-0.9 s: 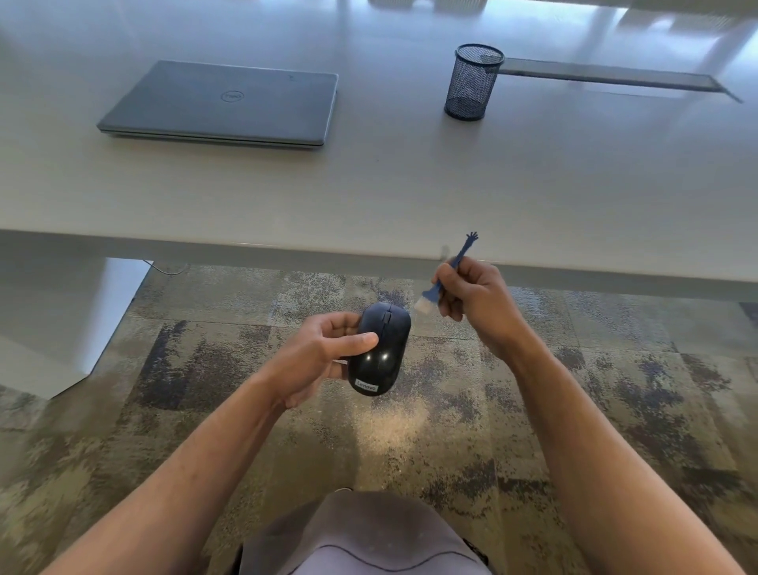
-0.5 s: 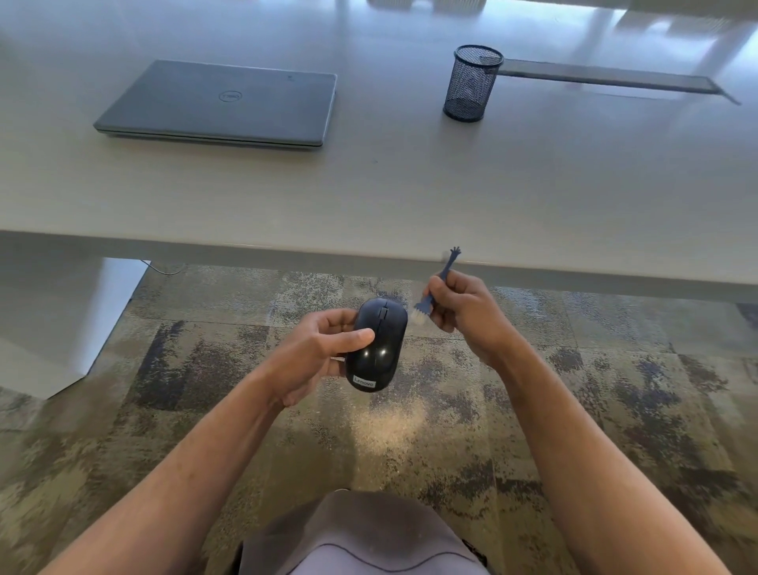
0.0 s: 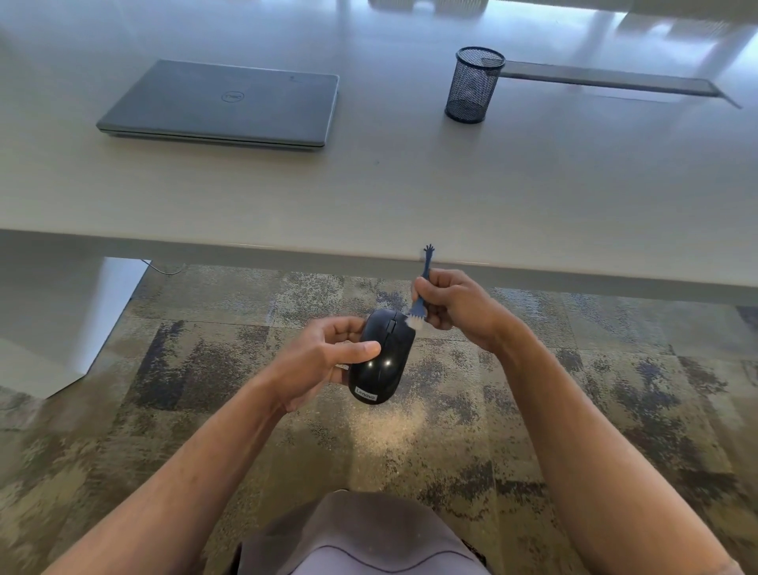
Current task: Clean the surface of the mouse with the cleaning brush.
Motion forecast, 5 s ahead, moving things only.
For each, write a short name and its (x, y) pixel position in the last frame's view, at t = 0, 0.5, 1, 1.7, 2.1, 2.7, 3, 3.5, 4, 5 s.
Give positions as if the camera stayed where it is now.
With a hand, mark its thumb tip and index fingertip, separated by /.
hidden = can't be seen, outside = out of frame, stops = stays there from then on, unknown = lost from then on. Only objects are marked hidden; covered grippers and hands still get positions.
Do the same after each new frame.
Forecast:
black computer mouse: (381, 357) (377, 349) (371, 333) (374, 333) (368, 330) (367, 331) (364, 323) (366, 319) (366, 314) (381, 329)
small blue cleaning brush: (423, 286) (432, 285) (438, 307) (454, 281) (453, 295) (443, 309) (431, 318) (435, 318) (437, 326) (452, 282)
left hand: (375, 348)/(382, 335) (369, 339)/(378, 327) (361, 325)/(369, 314) (365, 323)/(371, 316) (361, 322)/(367, 315) (362, 323)/(364, 316) (359, 312)/(361, 307) (360, 309)/(365, 303) (360, 304)/(364, 298) (376, 322)/(377, 310)
right hand: (417, 281)/(416, 299) (427, 282)/(423, 299) (434, 299)/(426, 310) (445, 278)/(433, 290) (446, 289)/(432, 302) (438, 301)/(426, 315) (425, 317)/(415, 328) (426, 320)/(419, 328) (430, 326)/(422, 330) (440, 279)/(437, 284)

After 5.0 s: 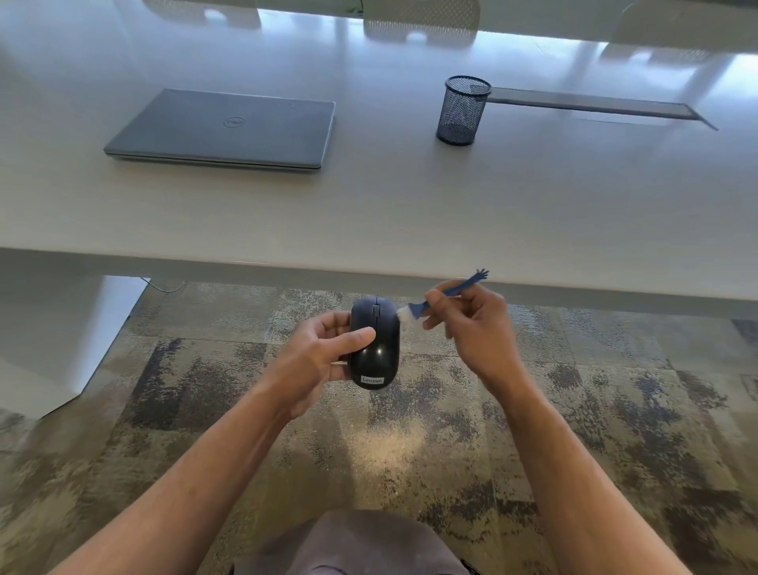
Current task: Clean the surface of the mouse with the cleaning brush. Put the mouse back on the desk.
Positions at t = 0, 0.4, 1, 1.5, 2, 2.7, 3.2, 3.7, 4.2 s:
black computer mouse: (374, 343) (381, 353) (381, 354) (378, 356) (364, 344) (371, 298) (395, 203) (402, 170) (405, 165)
small blue cleaning brush: (442, 296) (436, 286) (401, 270) (416, 268) (437, 280) (465, 249) (504, 210) (520, 178) (511, 139)
left hand: (369, 335)/(370, 324) (374, 345)/(376, 332) (377, 346)/(377, 332) (371, 349)/(376, 333) (356, 337)/(363, 324) (364, 284)/(368, 277) (395, 188)/(392, 194) (404, 159)/(396, 163) (413, 143)/(396, 152)
right hand: (430, 293)/(427, 298) (427, 281)/(422, 288) (391, 271)/(389, 277) (407, 269)/(405, 277) (429, 279)/(424, 284) (463, 240)/(454, 250) (498, 204)/(489, 218) (514, 171)/(506, 182) (503, 135)/(497, 145)

